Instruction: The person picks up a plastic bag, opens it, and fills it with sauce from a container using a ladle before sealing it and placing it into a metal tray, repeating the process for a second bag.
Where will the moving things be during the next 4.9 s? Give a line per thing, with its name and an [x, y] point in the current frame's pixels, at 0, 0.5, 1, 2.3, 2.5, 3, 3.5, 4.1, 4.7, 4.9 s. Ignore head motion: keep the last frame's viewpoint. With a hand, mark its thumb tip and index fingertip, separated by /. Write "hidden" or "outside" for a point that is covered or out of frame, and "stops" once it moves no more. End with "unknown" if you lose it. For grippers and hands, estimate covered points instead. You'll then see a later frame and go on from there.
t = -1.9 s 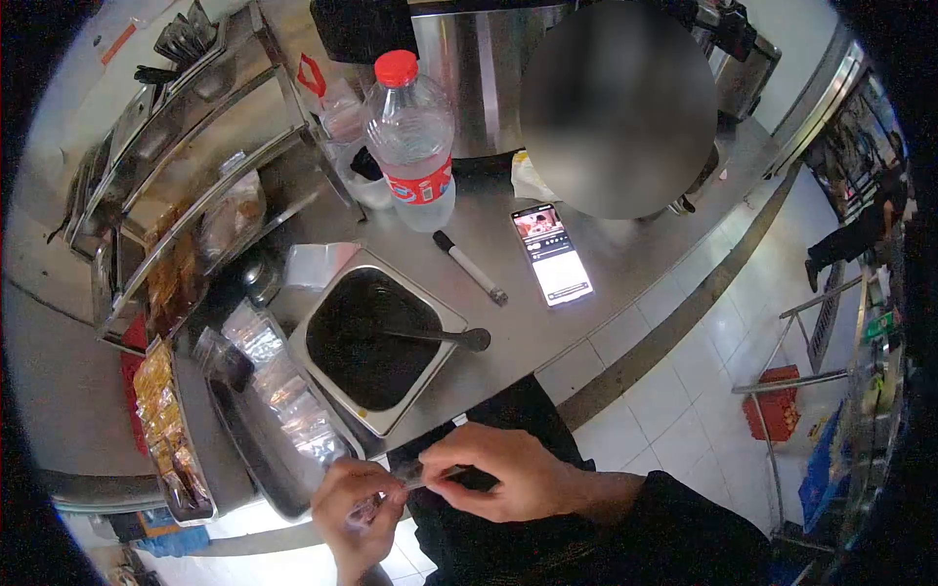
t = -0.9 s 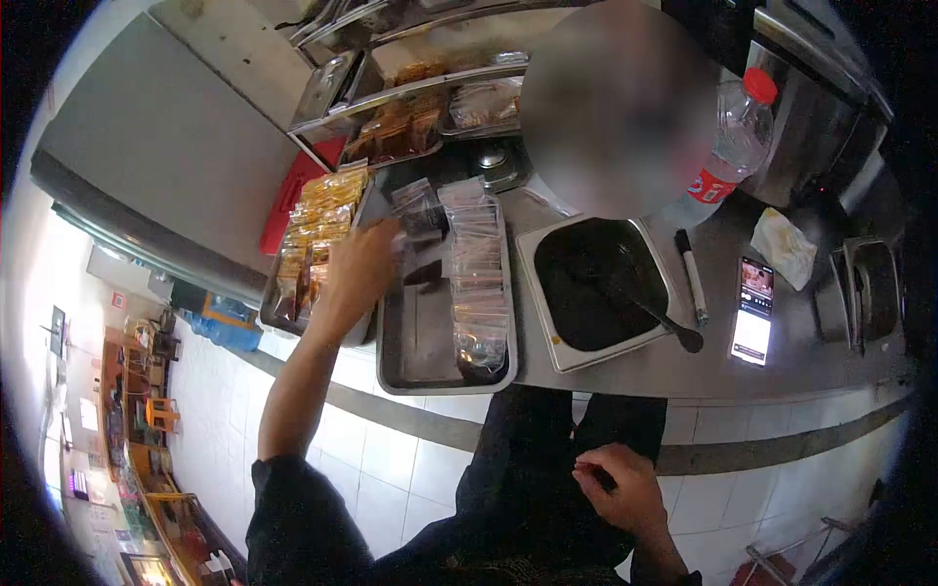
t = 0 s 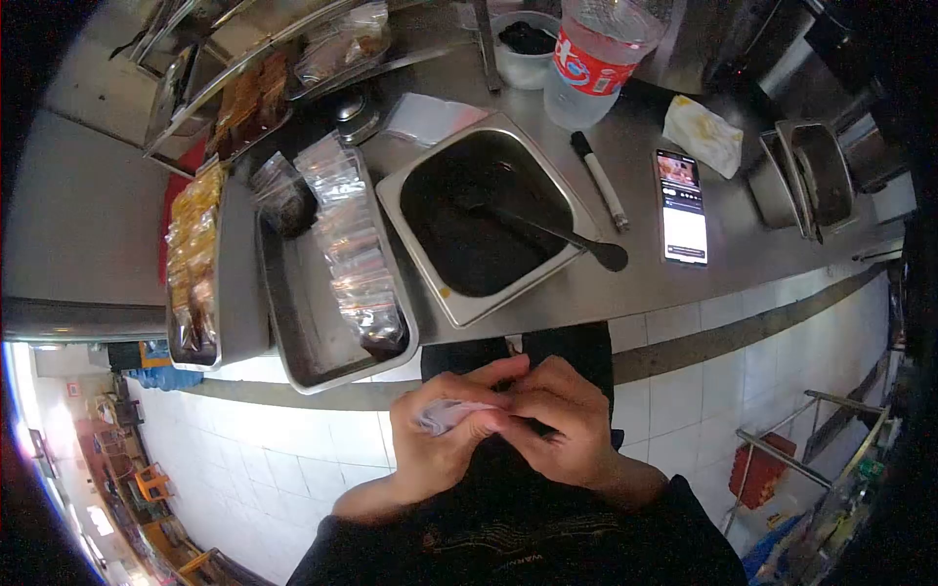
black ladle: [539, 226] [539, 226] [539, 226] [539, 226] [539, 226] [539, 226] [539, 226] [513, 228] [505, 252] [504, 236]
small clear zip bag: hidden [498, 385] [539, 359] [514, 362] [518, 376] [532, 360] [489, 403] [428, 431] [407, 434] [384, 420]
rolled bunch of empty zip bags: [444, 416] [455, 399] [359, 424] [460, 408] [461, 400] [497, 442] [387, 399] [340, 421] [326, 429] [305, 423]
left hand: [500, 418]/[499, 402] [512, 402]/[500, 389] [402, 395]/[381, 397] [499, 395]/[502, 386] [502, 385]/[500, 382] [492, 420]/[506, 394] [427, 383]/[430, 392] [382, 435]/[379, 414] [358, 472]/[372, 360] [331, 461]/[343, 352]
right hand: [494, 420]/[503, 400] [514, 412]/[517, 402] [573, 383]/[585, 375] [516, 413]/[519, 405] [528, 415]/[530, 413] [554, 374]/[578, 372] [530, 418]/[562, 400] [537, 245]/[548, 230] [548, 272]/[541, 264] [609, 261]/[581, 256]

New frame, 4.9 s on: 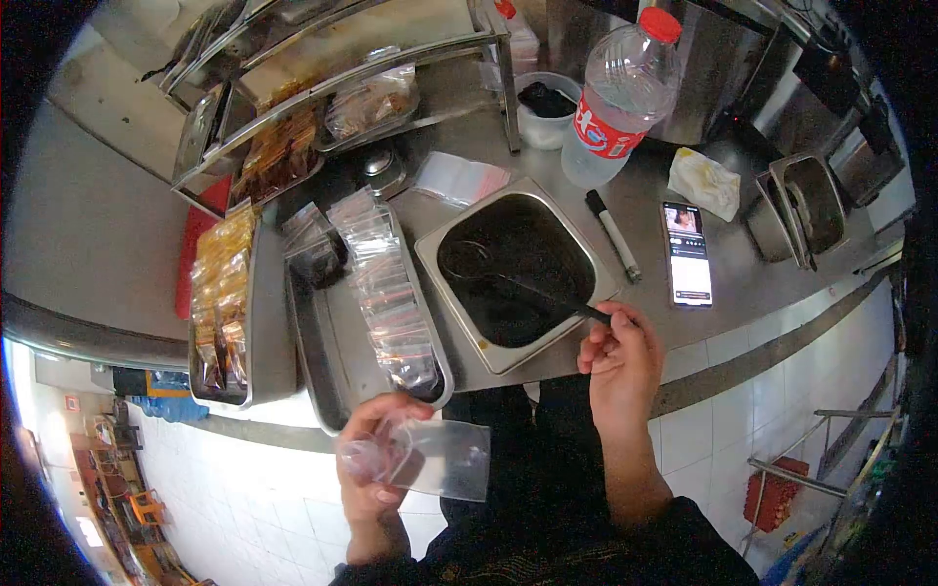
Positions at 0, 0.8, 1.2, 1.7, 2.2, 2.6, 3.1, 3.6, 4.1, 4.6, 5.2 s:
black ladle: [533, 292] [553, 293] [568, 297] [578, 301] [611, 232] [599, 249] [591, 260] [587, 270] [584, 267] [607, 223] [555, 300]
small clear zip bag: [437, 457] [404, 434] [406, 391] [417, 335] [479, 265] [483, 265] [479, 270] [478, 273] [478, 270] [484, 259] [504, 318]
rolled bunch of empty zip bags: [361, 461] [342, 449] [350, 431] [366, 388] [440, 302] [439, 289] [434, 289] [429, 288] [426, 289] [436, 281] [453, 370]
left hand: [392, 495]/[393, 397] [388, 470]/[353, 366] [412, 436]/[327, 327] [464, 367]/[324, 269] [498, 290]/[425, 229] [508, 279]/[421, 220] [505, 277]/[414, 212] [506, 279]/[410, 213] [503, 282]/[408, 215] [507, 272]/[410, 204] [537, 344]/[407, 271]
right hand: [628, 311]/[603, 307] [637, 321]/[611, 309] [657, 342]/[628, 325] [665, 346]/[637, 331] [747, 343]/[709, 308] [741, 387]/[703, 335] [714, 410]/[691, 359] [692, 414]/[682, 391] [683, 402]/[678, 381] [730, 371]/[704, 324] [596, 353]/[629, 311]

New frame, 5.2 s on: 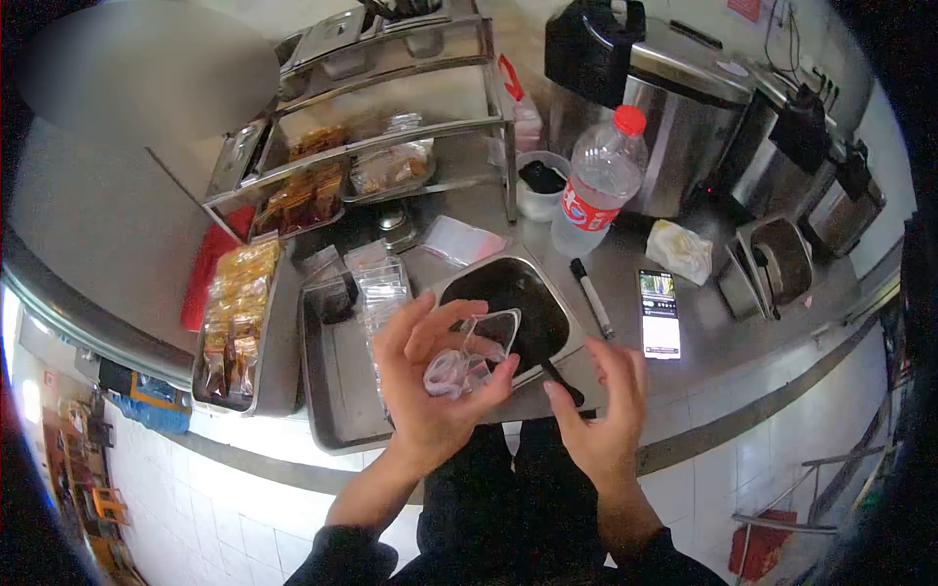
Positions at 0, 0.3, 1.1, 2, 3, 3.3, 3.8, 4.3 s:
small clear zip bag: [490, 340] [526, 373] [529, 413] [532, 446] [523, 448] [514, 456] [332, 312] [334, 287]
rolled bunch of empty zip bags: [450, 375] [487, 400] [455, 424] [477, 481] [453, 461] [446, 483] [297, 321] hidden
left hand: [513, 366]/[426, 298] [552, 397]/[474, 321] [512, 413]/[454, 338] [509, 437]/[516, 419] [503, 449]/[449, 400] [499, 452]/[459, 415] [313, 318]/[307, 279] [299, 292]/[298, 255]
right hand: [563, 382]/[589, 348] [544, 400]/[560, 374] [569, 417]/[581, 397] [554, 456]/[576, 428] [545, 461]/[562, 415] [531, 471]/[546, 423] [572, 471]/[575, 445] [582, 461]/[582, 447]

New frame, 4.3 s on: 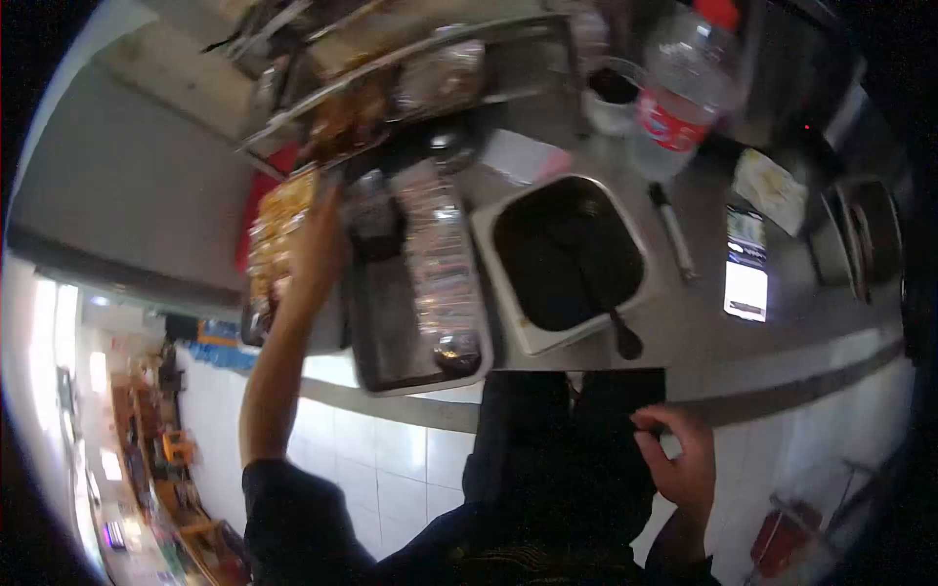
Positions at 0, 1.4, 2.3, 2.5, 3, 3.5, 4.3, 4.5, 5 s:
black ladle: [595, 290] [595, 290] [595, 290] [595, 290] [595, 290] [595, 290] [574, 300] [591, 273] [589, 292]
small clear zip bag: hidden [574, 418] [544, 399] [550, 396] [571, 399] [545, 405] [494, 487] [492, 484] [461, 450]
rolled bunch of empty zip bags: hidden [525, 419] [505, 409] [508, 406] [500, 400] [491, 395] [447, 444] [441, 443] [406, 430]
left hand: [337, 225]/[332, 185] [554, 421]/[538, 413] [533, 409]/[534, 411] [530, 403]/[532, 395] [546, 429]/[559, 414] [511, 382]/[519, 395] [457, 446]/[476, 443] [451, 455]/[468, 433] [419, 477]/[448, 392]
right hand: [637, 436]/[641, 418] [601, 422]/[607, 417] [543, 423]/[547, 419] [547, 420]/[553, 417] [588, 403]/[603, 398] [563, 447]/[578, 432] [555, 368]/[596, 343] [584, 313]/[617, 306] [629, 314]/[625, 304]

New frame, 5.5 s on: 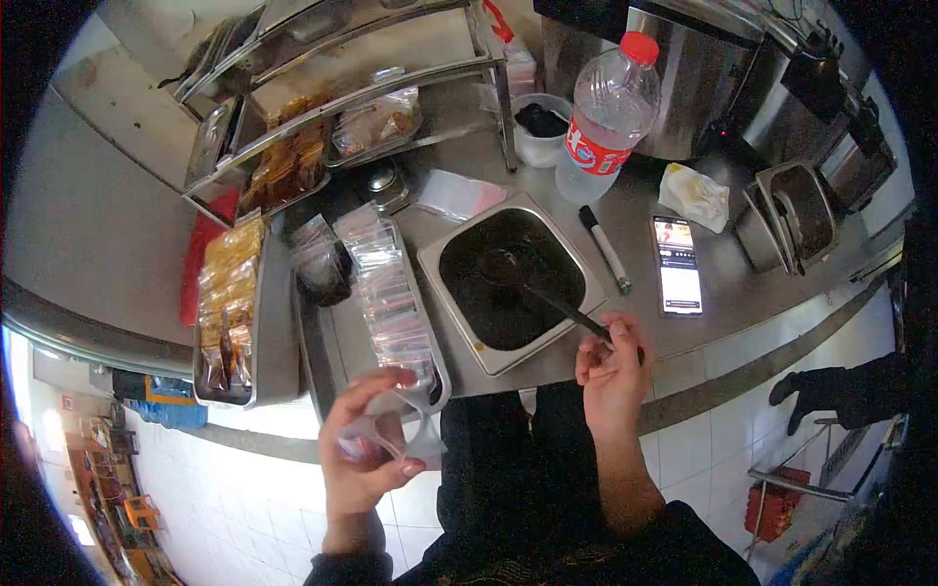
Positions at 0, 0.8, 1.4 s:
black ladle: [560, 305] [587, 288] [600, 244]
small clear zip bag: [409, 429] [452, 276] [487, 265]
rolled bunch of empty zip bags: [361, 444] [412, 307] [448, 282]
left hand: [429, 466]/[382, 374] [483, 309]/[440, 246] [519, 284]/[461, 228]
right hand: [626, 322]/[609, 325] [658, 322]/[637, 316] [717, 330]/[675, 307]

